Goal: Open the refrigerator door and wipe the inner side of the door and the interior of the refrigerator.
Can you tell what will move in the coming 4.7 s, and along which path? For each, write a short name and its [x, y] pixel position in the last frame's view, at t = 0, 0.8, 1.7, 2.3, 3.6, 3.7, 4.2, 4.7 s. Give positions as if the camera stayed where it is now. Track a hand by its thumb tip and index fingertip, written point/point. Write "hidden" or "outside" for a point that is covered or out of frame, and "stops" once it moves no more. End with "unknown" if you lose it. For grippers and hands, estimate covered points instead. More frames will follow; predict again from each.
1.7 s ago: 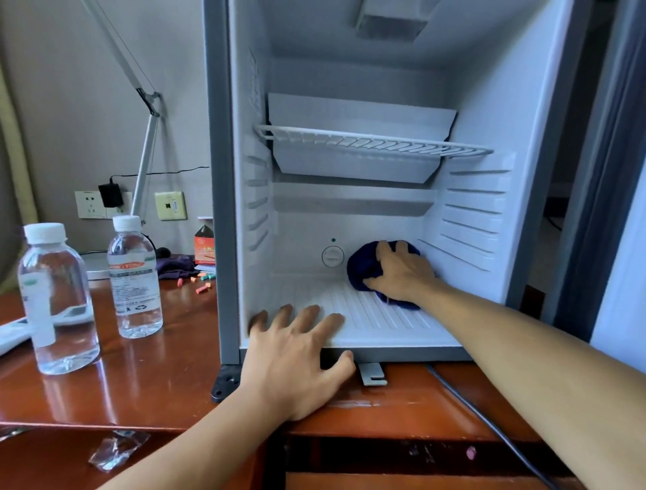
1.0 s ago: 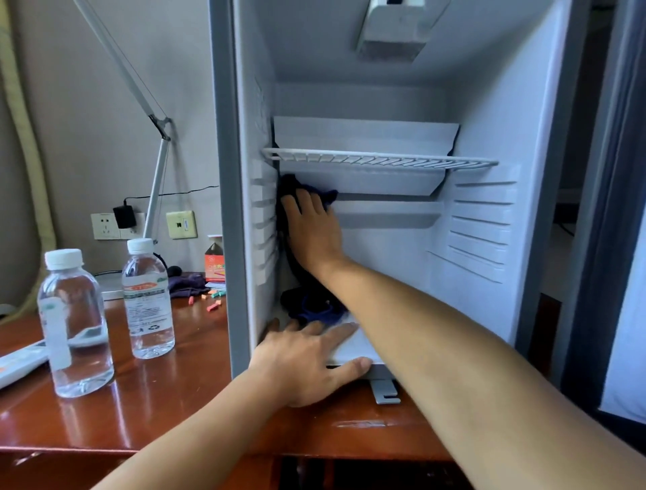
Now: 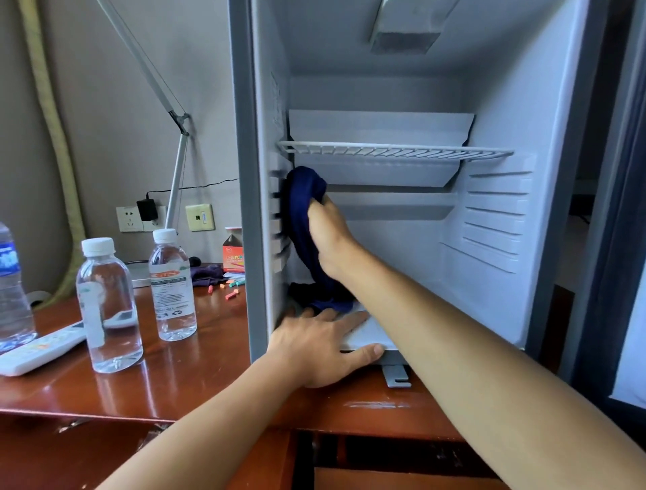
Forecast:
dark blue cleaning cloth: [303, 227] [280, 249] [365, 295] [296, 213] [306, 188] [299, 209] [343, 207] [405, 235]
left hand: [382, 346]/[365, 311] [386, 345]/[363, 316] [382, 348]/[346, 313] [383, 349]/[364, 306] [385, 349]/[360, 316] [386, 346]/[361, 313] [386, 349]/[361, 309] [385, 349]/[362, 308]
right hand: [292, 201]/[287, 194] [279, 209]/[277, 210] [347, 291]/[352, 281] [286, 166]/[294, 175] [287, 179]/[283, 188] [285, 201]/[284, 206] [337, 232]/[313, 217] [415, 262]/[398, 230]

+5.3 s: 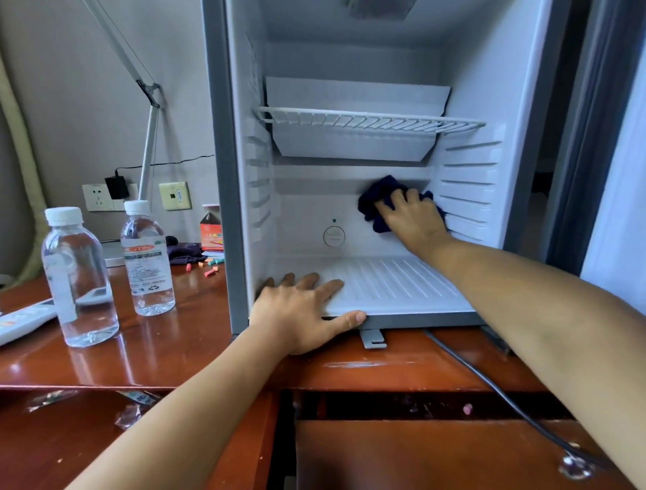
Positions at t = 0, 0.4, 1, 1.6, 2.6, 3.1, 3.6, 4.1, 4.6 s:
dark blue cleaning cloth: [386, 200] [371, 162] [368, 235] [340, 251] [434, 255] [448, 208] [433, 208] [450, 207] [456, 256]
left hand: [363, 313]/[341, 276] [363, 313]/[341, 278] [363, 312]/[337, 279] [326, 237]/[311, 226] [427, 257]/[431, 244] [460, 186]/[448, 175] [434, 199]/[435, 190] [457, 203]/[452, 181] [460, 261]/[453, 254]
right hand: [419, 238]/[400, 216] [382, 197]/[372, 167] [379, 251]/[372, 237] [409, 247]/[410, 258] [372, 277]/[370, 283] [373, 275]/[375, 283] [373, 276]/[372, 279] [373, 279]/[373, 279] [376, 275]/[378, 280]

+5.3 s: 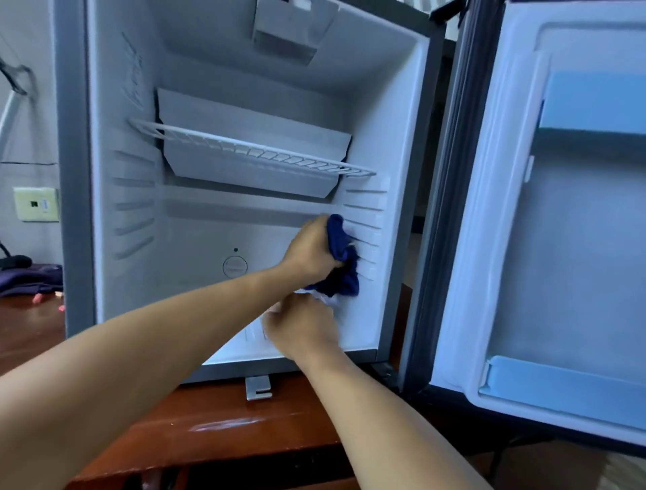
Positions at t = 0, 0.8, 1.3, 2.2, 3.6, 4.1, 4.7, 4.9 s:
dark blue cleaning cloth: [340, 259] [373, 212] [336, 257] [321, 145] [290, 167] [249, 153] [285, 161] [288, 140]
left hand: [341, 258]/[336, 248] [380, 241]/[397, 205] [328, 276]/[344, 235] [286, 177]/[266, 118] [209, 183]/[195, 161] [220, 159]/[195, 83] [258, 163]/[239, 142] [265, 175]/[250, 138]
right hand: [283, 310]/[284, 322] [276, 311]/[277, 309] [270, 308]/[278, 311] [344, 94]/[348, 80] [307, 150]/[307, 129] [243, 128]/[250, 116] [320, 151]/[319, 140] [275, 131]/[314, 124]

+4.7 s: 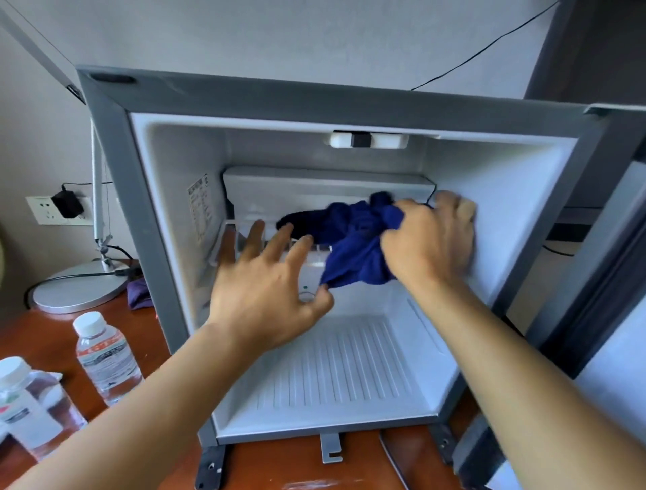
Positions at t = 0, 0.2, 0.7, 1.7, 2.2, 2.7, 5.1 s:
dark blue cleaning cloth: [355, 238] [360, 231] [362, 184] [344, 200] [330, 191] [265, 168] [298, 210]
left hand: [330, 286]/[308, 233] [335, 284]/[317, 213] [313, 279]/[316, 229] [308, 284]/[316, 231] [299, 283]/[315, 232] [296, 282]/[300, 255] [327, 269]/[309, 257]
right hand: [396, 232]/[395, 206] [346, 235]/[391, 199] [374, 152]/[396, 142] [335, 152]/[347, 162] [327, 166]/[340, 161] [254, 162]/[265, 141] [311, 205]/[328, 191]

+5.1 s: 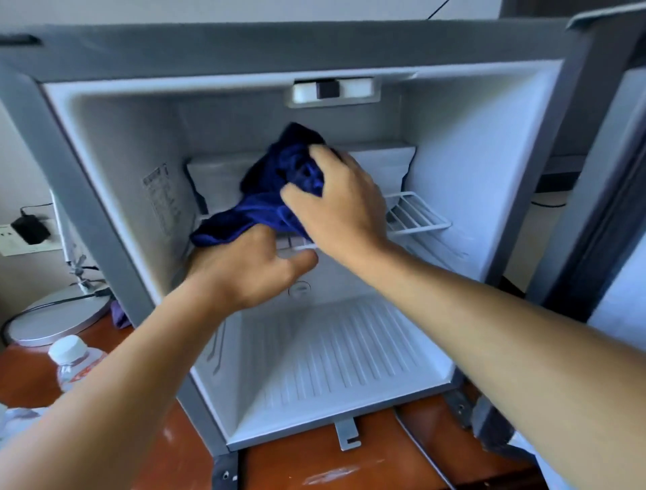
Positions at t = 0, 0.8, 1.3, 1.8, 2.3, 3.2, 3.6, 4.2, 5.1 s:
dark blue cleaning cloth: [273, 190] [338, 188] [425, 141] [426, 146] [428, 151] [277, 165] [249, 172] [254, 208] [416, 339]
left hand: [313, 248]/[293, 240] [351, 212]/[324, 197] [437, 138]/[435, 120] unknown
right hand: [286, 181]/[302, 165] [367, 196]/[370, 203] [367, 223]/[379, 243] unknown

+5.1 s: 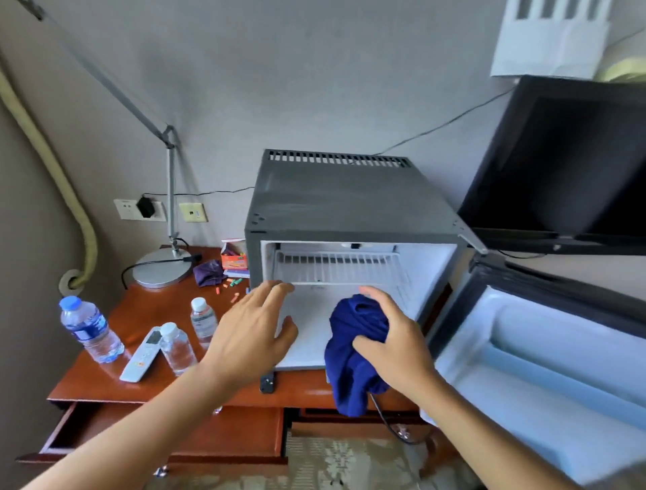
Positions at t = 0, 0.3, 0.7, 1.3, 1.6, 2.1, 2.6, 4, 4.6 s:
dark blue cleaning cloth: [355, 349] [534, 320] [639, 327] [627, 446] [426, 416] [370, 292] [368, 261] [194, 221] [219, 234]
mini refrigerator door: [550, 369] [550, 369] [565, 388] [542, 475] [377, 449] [340, 372] [354, 331] [342, 318] [342, 318]
left hand: [288, 323]/[288, 290] [405, 330]/[397, 286] [547, 338]/[544, 283] [536, 342]/[536, 306] [425, 334]/[429, 330] [312, 354]/[304, 258] [314, 301]/[302, 233] [198, 234]/[194, 203] [221, 245]/[234, 208]
right hand: [362, 341]/[358, 293] [544, 312]/[572, 253] outside [631, 409]/outside [448, 389]/[480, 372] [390, 257]/[410, 268] [371, 240]/[380, 236] [270, 184]/[284, 183] [267, 190]/[281, 181]

